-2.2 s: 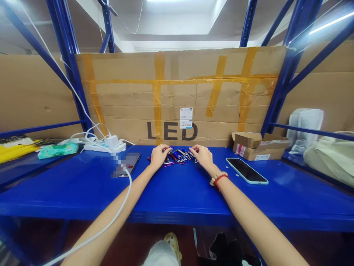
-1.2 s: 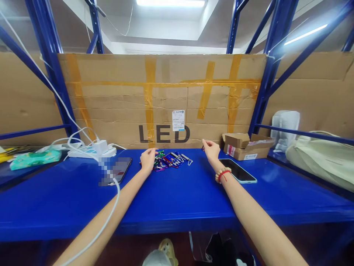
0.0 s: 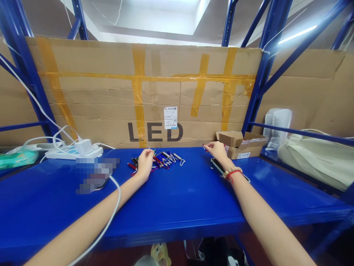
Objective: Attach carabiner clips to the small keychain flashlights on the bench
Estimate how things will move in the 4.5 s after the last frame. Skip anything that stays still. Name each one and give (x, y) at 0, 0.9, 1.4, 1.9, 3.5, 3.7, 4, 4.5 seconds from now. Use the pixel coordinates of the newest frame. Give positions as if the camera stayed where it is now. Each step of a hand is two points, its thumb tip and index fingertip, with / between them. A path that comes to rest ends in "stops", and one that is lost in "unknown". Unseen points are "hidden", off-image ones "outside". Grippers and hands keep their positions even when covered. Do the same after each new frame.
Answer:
right hand: (204, 146)/(205, 150) (207, 145)/(207, 149) (218, 137)/(217, 135) (220, 144)/(228, 132) (213, 141)/(212, 143) (213, 143)/(211, 145) (228, 134)/(228, 132) (236, 135)/(238, 131)

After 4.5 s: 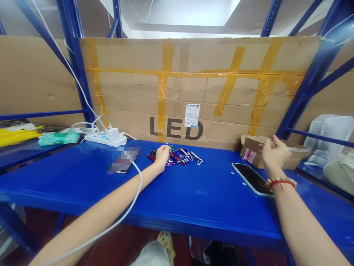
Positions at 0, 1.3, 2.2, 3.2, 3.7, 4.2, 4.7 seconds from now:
left hand: (170, 150)/(171, 150) (171, 159)/(172, 159) (183, 162)/(185, 161) (178, 157)/(180, 156) (173, 153)/(176, 152) (167, 144)/(170, 143) (182, 157)/(186, 152)
right hand: (267, 141)/(272, 136) (205, 160)/(203, 162) (195, 162)/(195, 164) (201, 160)/(200, 162) (204, 161)/(202, 163) (203, 161)/(202, 163) (196, 160)/(199, 151)

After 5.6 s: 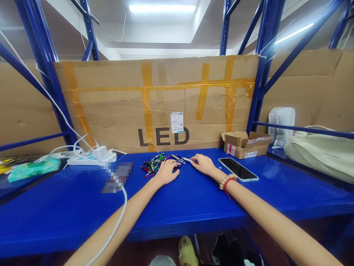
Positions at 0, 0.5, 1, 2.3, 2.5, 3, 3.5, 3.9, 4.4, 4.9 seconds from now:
silver keychain flashlight with carabiner: (188, 160) (190, 159) (182, 159) (179, 159) (176, 161) stops
left hand: (178, 169)/(181, 166) (179, 170)/(182, 167) (177, 169)/(178, 165) (175, 157)/(177, 156) (166, 153)/(172, 153) (164, 153)/(170, 156) stops
right hand: (191, 162)/(190, 161) (192, 160)/(192, 162) (184, 160)/(185, 163) (178, 160)/(175, 160) (178, 160)/(174, 161) (177, 163)/(173, 163) stops

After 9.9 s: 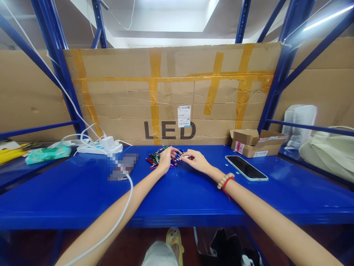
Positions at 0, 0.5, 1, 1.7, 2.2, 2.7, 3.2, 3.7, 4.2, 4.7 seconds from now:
silver keychain flashlight with carabiner: (185, 157) (185, 157) (183, 157) (184, 157) (184, 157) (184, 158) (184, 158) (185, 150) (208, 150) (205, 151)
left hand: (171, 147)/(178, 151) (171, 147)/(178, 151) (171, 146)/(178, 151) (171, 147)/(178, 151) (171, 147)/(178, 152) (171, 147)/(178, 152) (171, 147)/(178, 152) (171, 147)/(178, 152) (177, 153)/(179, 156) (180, 156)/(181, 158)
right hand: (181, 158)/(180, 159) (180, 159)/(180, 159) (181, 156)/(179, 157) (180, 159)/(179, 159) (181, 159)/(180, 159) (180, 160)/(180, 160) (180, 160)/(178, 160) (186, 151)/(184, 148) (209, 152)/(205, 150) (210, 155)/(206, 155)

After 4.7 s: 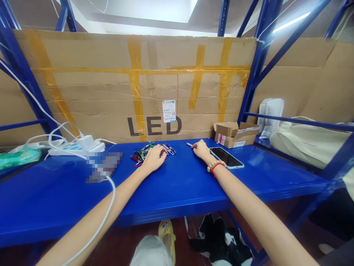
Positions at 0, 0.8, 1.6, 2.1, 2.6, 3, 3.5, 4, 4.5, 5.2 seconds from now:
silver keychain flashlight with carabiner: (190, 145) hidden (204, 144) stops
left hand: (165, 152)/(167, 154) (163, 150)/(165, 152) (163, 156)/(164, 155) (164, 159)/(164, 155) (163, 159)/(164, 156) (163, 159)/(164, 156) (163, 159)/(164, 155) (163, 159)/(164, 155) (162, 159)/(164, 155) (164, 153)/(166, 150)
right hand: (195, 148)/(191, 148) (192, 143)/(193, 142) (176, 154)/(175, 154) (176, 147)/(178, 149) (179, 148)/(180, 147) (177, 151)/(175, 152) (184, 153)/(177, 148) (177, 152)/(177, 152) (177, 151)/(175, 151) (172, 149)/(173, 154)

